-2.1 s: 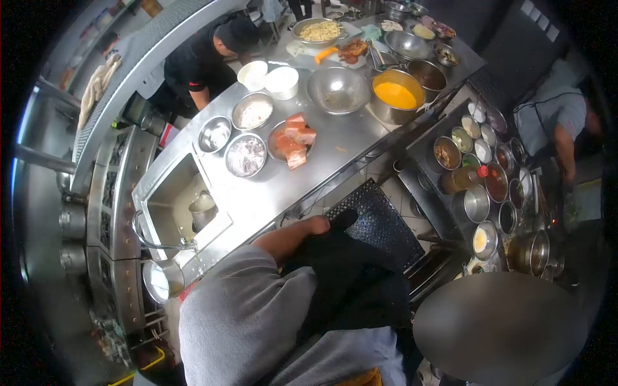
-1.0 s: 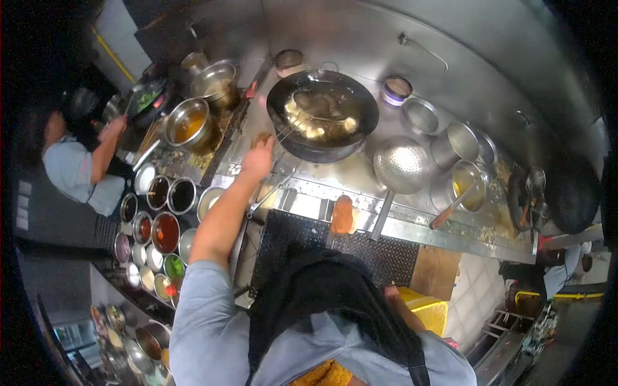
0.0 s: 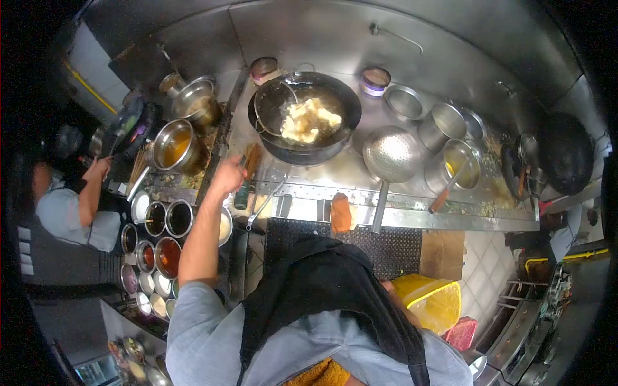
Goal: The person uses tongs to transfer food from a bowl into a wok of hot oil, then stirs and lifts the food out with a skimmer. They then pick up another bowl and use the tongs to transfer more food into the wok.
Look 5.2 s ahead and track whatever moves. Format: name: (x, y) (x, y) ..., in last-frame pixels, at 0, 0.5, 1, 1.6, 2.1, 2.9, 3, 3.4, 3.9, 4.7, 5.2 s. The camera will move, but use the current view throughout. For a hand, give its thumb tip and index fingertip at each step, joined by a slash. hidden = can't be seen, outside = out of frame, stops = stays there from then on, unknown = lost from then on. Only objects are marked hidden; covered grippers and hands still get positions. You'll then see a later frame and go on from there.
wire mesh skimmer: (270, 118) (263, 102) (258, 100) (287, 106) (286, 103) (295, 127) stops
steel ladle with wooden handle: (452, 182) (452, 182) (452, 182) (452, 182) (452, 182) (458, 169) (457, 165) (292, 101) (155, 124) (171, 108) (168, 108)
left hand: (243, 169)/(244, 157) (232, 159)/(232, 146) (233, 152)/(233, 141) (251, 153)/(255, 139) (247, 150)/(254, 138) (309, 199)/(311, 187) (338, 208)/(338, 199) (312, 183)/(298, 163) (153, 137)/(157, 133) (162, 112)/(165, 113) (155, 117)/(155, 117)
right hand: (373, 281)/(374, 280) (378, 283)/(379, 277) (381, 275)/(381, 272) (377, 277)/(380, 273) (377, 275)/(379, 273) (441, 176)/(438, 176) (431, 178)/(431, 178) (313, 207)/(316, 183) (362, 257)/(368, 255) (359, 261)/(365, 256) (366, 270)/(374, 259)

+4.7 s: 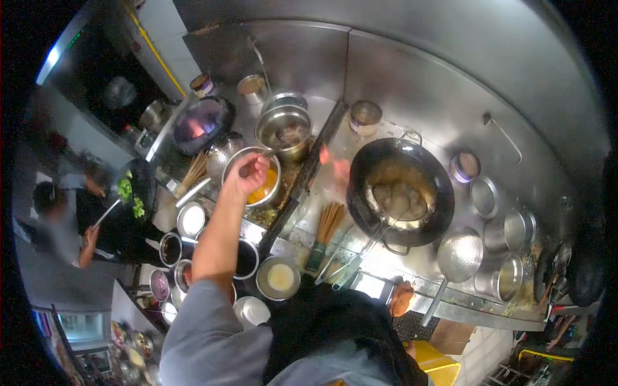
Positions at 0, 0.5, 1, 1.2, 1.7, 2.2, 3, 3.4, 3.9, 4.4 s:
steel ladle with wooden handle: (271, 152) (273, 161) (277, 161) (273, 161) (270, 148) (271, 161) (372, 219) (392, 229) (272, 168) (270, 151)
left hand: (256, 151)/(261, 155) (250, 162)/(252, 164) (264, 163)/(264, 168) (261, 162)/(260, 166) (268, 148)/(266, 153) (253, 161)/(255, 164) (337, 217)/(343, 221) (371, 248)/(374, 238) (266, 190)/(270, 178) (269, 147)/(266, 153)
right hand: (400, 342)/(405, 338) (399, 346)/(408, 338) (398, 352)/(407, 347) (399, 350)/(408, 347) (401, 348)/(412, 340) (405, 347)/(414, 339) (405, 353)/(414, 346) (398, 359)/(408, 353) (398, 354)/(408, 348) (399, 350)/(409, 343)

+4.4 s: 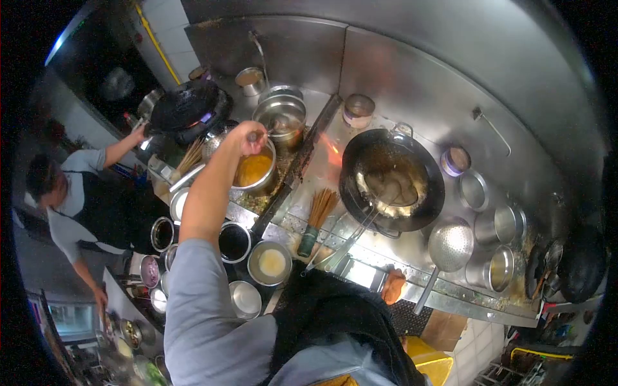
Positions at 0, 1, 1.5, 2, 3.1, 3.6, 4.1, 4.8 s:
steel ladle with wooden handle: (267, 131) (268, 141) (267, 135) (267, 136) (362, 190) (444, 228) (497, 286) (492, 284)
left hand: (266, 129)/(263, 134) (259, 145)/(258, 149) (265, 134)/(262, 139) (254, 131)/(255, 134) (345, 197)/(350, 201) (431, 271)/(435, 244) (484, 299)/(488, 295) (336, 234)/(350, 218)
right hand: (391, 341)/(401, 335) (391, 342)/(403, 335) (392, 341)/(404, 334) (392, 340)/(403, 335) (400, 350)/(409, 344) (393, 370)/(398, 365) (398, 370)/(408, 365) (401, 350)/(408, 345)

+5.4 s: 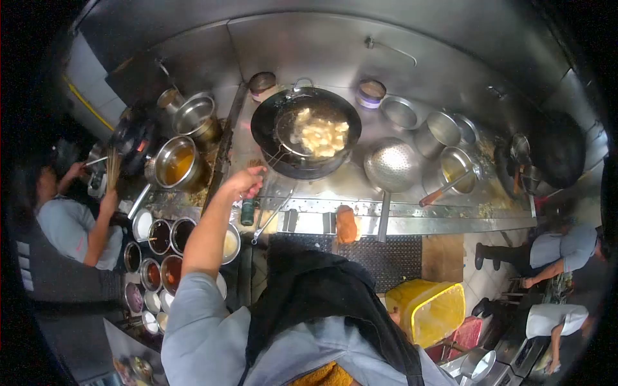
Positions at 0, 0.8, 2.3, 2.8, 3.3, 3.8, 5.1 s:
wire mesh skimmer: (293, 141) (279, 129) (314, 134) (292, 122) (281, 124) (283, 130) (186, 125)
large perforated steel strainer: (391, 171) (391, 171) (391, 171) (391, 171) (391, 169) (398, 136) (311, 139)
left hand: (261, 177)/(265, 167) (246, 181)/(248, 168) (297, 193)/(298, 178) (266, 198)/(265, 180) (253, 180)/(252, 169) (241, 196)/(240, 182) (177, 188)/(174, 182)
right hand: (386, 309)/(395, 303) (384, 303)/(395, 293) (420, 279)/(416, 276) (407, 243)/(406, 238) (386, 211)/(384, 210) (419, 173)/(422, 159) (347, 178)/(344, 156)

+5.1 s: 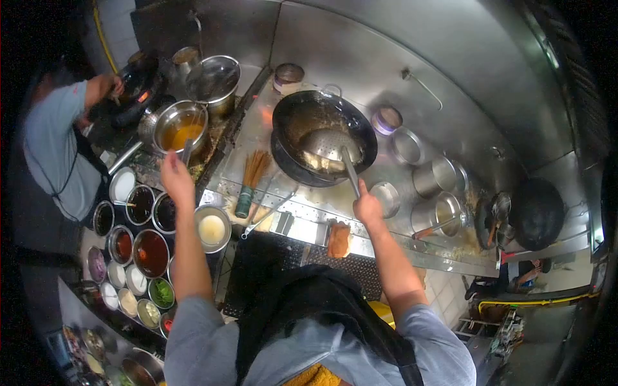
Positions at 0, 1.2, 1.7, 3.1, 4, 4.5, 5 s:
wire mesh skimmer: (208, 92) hidden hidden hidden (213, 80) stops
large perforated steel strainer: (333, 151) (333, 156) (342, 161) stops
long metal tongs: (269, 211) (272, 285) outside outside (248, 318) (243, 292) (250, 287)
steel bowl of flour-coated food: hidden outside outside outside (268, 272) (280, 264) (282, 264)
left hand: (184, 160)/(182, 152) (292, 318)/(270, 310) outside outside (232, 337)/(224, 320) (230, 317)/(225, 299) (238, 306)/(235, 286)
right hand: (361, 199)/(363, 178) (352, 210)/(358, 194) (299, 383)/(288, 385) (247, 374)/(244, 373) (291, 271)/(286, 268) (301, 271)/(298, 266) (301, 274)/(299, 268)

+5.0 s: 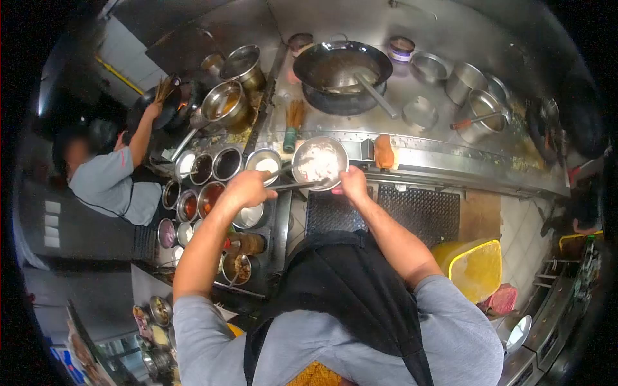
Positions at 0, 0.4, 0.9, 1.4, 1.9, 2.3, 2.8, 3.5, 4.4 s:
long metal tongs: (288, 179) (291, 162) (302, 164) (302, 170) (310, 137) (319, 111) (283, 31) (353, 41) (394, 51)
steel bowl of flour-coated food: (320, 163) (323, 163) (328, 158) (329, 152) (344, 138) (355, 121) (348, 94) (413, 99) (421, 89)
left hand: (273, 189)/(270, 175) (269, 171)/(271, 157) (278, 167)/(283, 157) (286, 186)/(282, 173) (288, 153)/(290, 133) (289, 126)/(291, 106) (255, 44)/(256, 29) (329, 49)/(329, 37) (371, 49)/(378, 37)
right hand: (340, 170)/(339, 168) (343, 171)/(340, 170) (347, 166)/(344, 165) (348, 162)/(347, 163) (362, 149)/(361, 150) (371, 132)/(369, 134) (369, 105)/(365, 105) (427, 118)/(424, 115) (434, 106)/(431, 105)

